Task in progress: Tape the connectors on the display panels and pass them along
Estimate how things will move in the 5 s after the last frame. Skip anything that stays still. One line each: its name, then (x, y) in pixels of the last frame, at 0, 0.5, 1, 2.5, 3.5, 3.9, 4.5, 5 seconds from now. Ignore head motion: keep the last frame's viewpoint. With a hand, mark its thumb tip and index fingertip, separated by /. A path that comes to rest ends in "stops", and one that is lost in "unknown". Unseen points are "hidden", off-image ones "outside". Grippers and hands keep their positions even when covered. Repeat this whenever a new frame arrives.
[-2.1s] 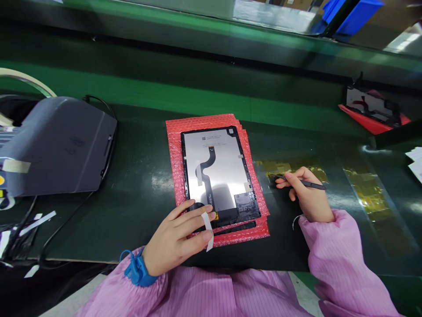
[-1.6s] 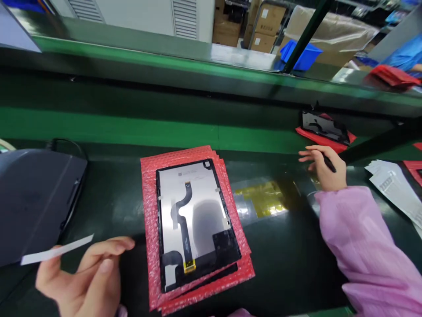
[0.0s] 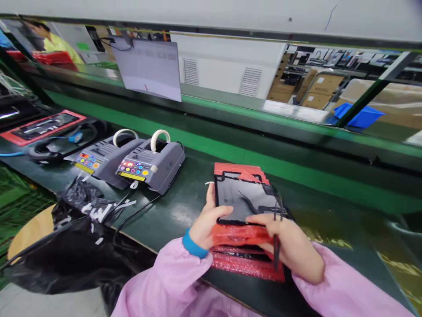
black tweezers: (277, 233) (323, 191) (343, 223) (279, 242) (278, 245) (277, 244) (264, 215) (254, 191)
display panel with flex cable: (249, 201) (272, 220) (275, 195) (243, 195) stops
red bubble wrap sleeve: (241, 234) (234, 264) (243, 209) (243, 201) stops
white tape strip: (209, 183) (213, 178) (199, 177) (237, 221) (237, 222) (237, 222) (251, 241) (237, 210)
left hand: (233, 203)/(215, 181) (226, 211)/(212, 178) (228, 199)/(196, 177) (235, 243)/(239, 214) (236, 242)/(238, 212) (235, 242)/(238, 213) (232, 246)/(247, 235) (222, 226)/(233, 216)
right hand: (259, 229)/(263, 227) (291, 203)/(310, 194) (314, 208)/(326, 218) (269, 235)/(270, 241) (265, 241)/(267, 243) (264, 238)/(266, 242) unknown

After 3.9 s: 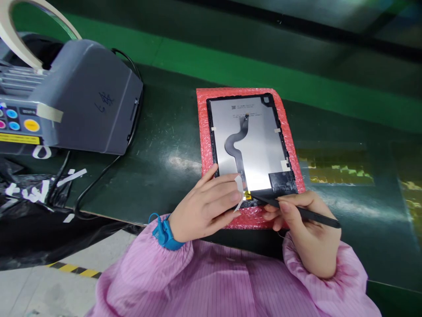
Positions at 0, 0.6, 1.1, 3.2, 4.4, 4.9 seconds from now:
black tweezers: (299, 212) (287, 178) (274, 141) (320, 249) (340, 208) (400, 104)
white tape strip: (239, 191) (268, 228) (239, 175) (228, 145) stops
white tape strip: hidden hidden hidden (105, 198) (224, 271) hidden
left hand: (236, 211)/(246, 193) (235, 234)/(263, 225) (215, 203)/(234, 189) (85, 195)/(104, 205) (223, 286)/(223, 289) unknown

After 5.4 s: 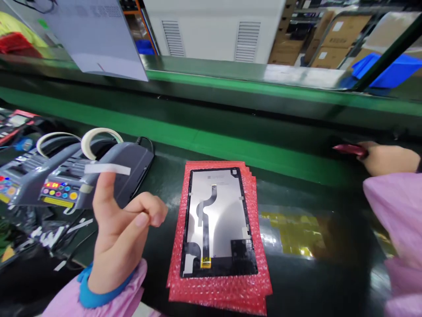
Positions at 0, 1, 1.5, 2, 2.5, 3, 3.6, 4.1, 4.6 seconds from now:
black tweezers: (364, 189) (333, 265) hidden hidden hidden outside (327, 274) (299, 237) (297, 236)
display panel with flex cable: (339, 179) (212, 233) (214, 287) (272, 210) (222, 223) (218, 223) stops
red bubble wrap sleeve: (349, 150) (227, 313) outside (221, 230) (225, 224) (219, 223) stops
white tape strip: (107, 168) (162, 186) (161, 172) (159, 161) (166, 159) (136, 205) (154, 238) (144, 235) (160, 248)
left hand: (148, 213)/(112, 170) (170, 224)/(176, 180) (181, 234)/(189, 180) (184, 194)/(163, 163) (185, 187)/(171, 163) (160, 239)/(140, 212) (177, 254)/(158, 245) (171, 250)/(151, 245) unknown
right hand: (355, 152)/(356, 149) (289, 275)/(310, 254) (291, 245)/(322, 255) (344, 226)/(380, 232) (254, 276)/(282, 272) (375, 279)/(333, 244) (296, 260)/(310, 275) (276, 221)/(284, 226) (276, 220)/(284, 227)

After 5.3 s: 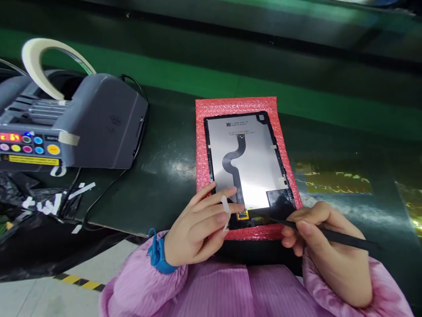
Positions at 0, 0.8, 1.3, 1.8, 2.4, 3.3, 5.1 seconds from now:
black tweezers: (323, 232) (299, 234) (298, 234) (299, 235) (339, 263) (249, 147) (313, 275)
white tape strip: (226, 210) (218, 223) (219, 229) (233, 234) (279, 278) (226, 166) (226, 164)
small yellow tape piece: (258, 215) (243, 215) stops
left hand: (223, 226)/(237, 213) (219, 225)/(236, 219) (218, 227)/(236, 229) (226, 230)/(241, 232) (224, 272)/(264, 279) (207, 196)/(222, 183) (79, 221)/(95, 221)
right hand: (296, 224)/(302, 235) (268, 218)/(274, 233) (267, 220)/(273, 232) (267, 220)/(272, 233) (287, 293)/(309, 295) (214, 163)/(247, 150) (275, 254)/(266, 242)

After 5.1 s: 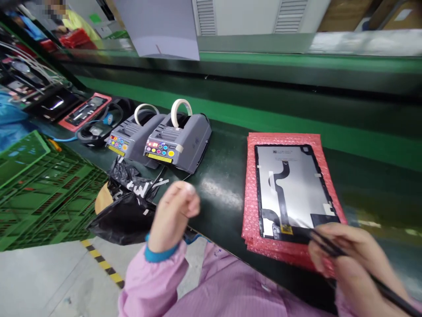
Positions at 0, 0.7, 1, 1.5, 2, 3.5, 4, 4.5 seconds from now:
black tweezers: (363, 275) (347, 268) (359, 273) outside (401, 221) hidden hidden hidden
white tape strip: (189, 188) (286, 234) (305, 258) (275, 198) (270, 188) (112, 183) (127, 151) (224, 175)
white tape strip: hidden hidden hidden hidden hidden (163, 166) (163, 165) (257, 212)
left hand: (194, 187)/(189, 194) (287, 235)/(275, 242) (296, 264)/(299, 275) (264, 204)/(271, 206) (276, 222)/(289, 188) (168, 179)/(119, 178) (162, 163)/(130, 150) (252, 217)/(220, 174)
right hand: (322, 254)/(314, 240) (326, 254)/(320, 251) (366, 265)/(339, 267) outside (369, 200)/(375, 210) unknown

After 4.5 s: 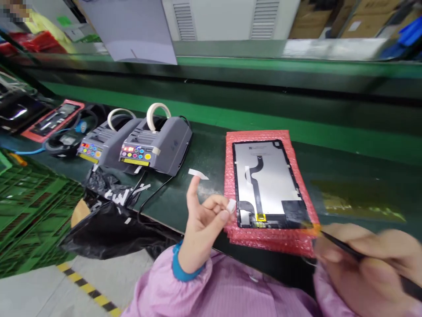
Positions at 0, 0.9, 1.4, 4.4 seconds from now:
black tweezers: hidden (318, 247) (323, 251) outside
red bubble wrap sleeve: hidden outside outside (419, 83)
white tape strip: (198, 174) (233, 187) (230, 228) (293, 95)
white tape strip: (231, 206) (270, 233) (272, 262) hidden
small yellow tape piece: hidden (301, 186) (285, 193) hidden
left hand: (224, 211)/(195, 175) (265, 238)/(236, 190) (267, 276)/(236, 236) (326, 145)/(345, 99)

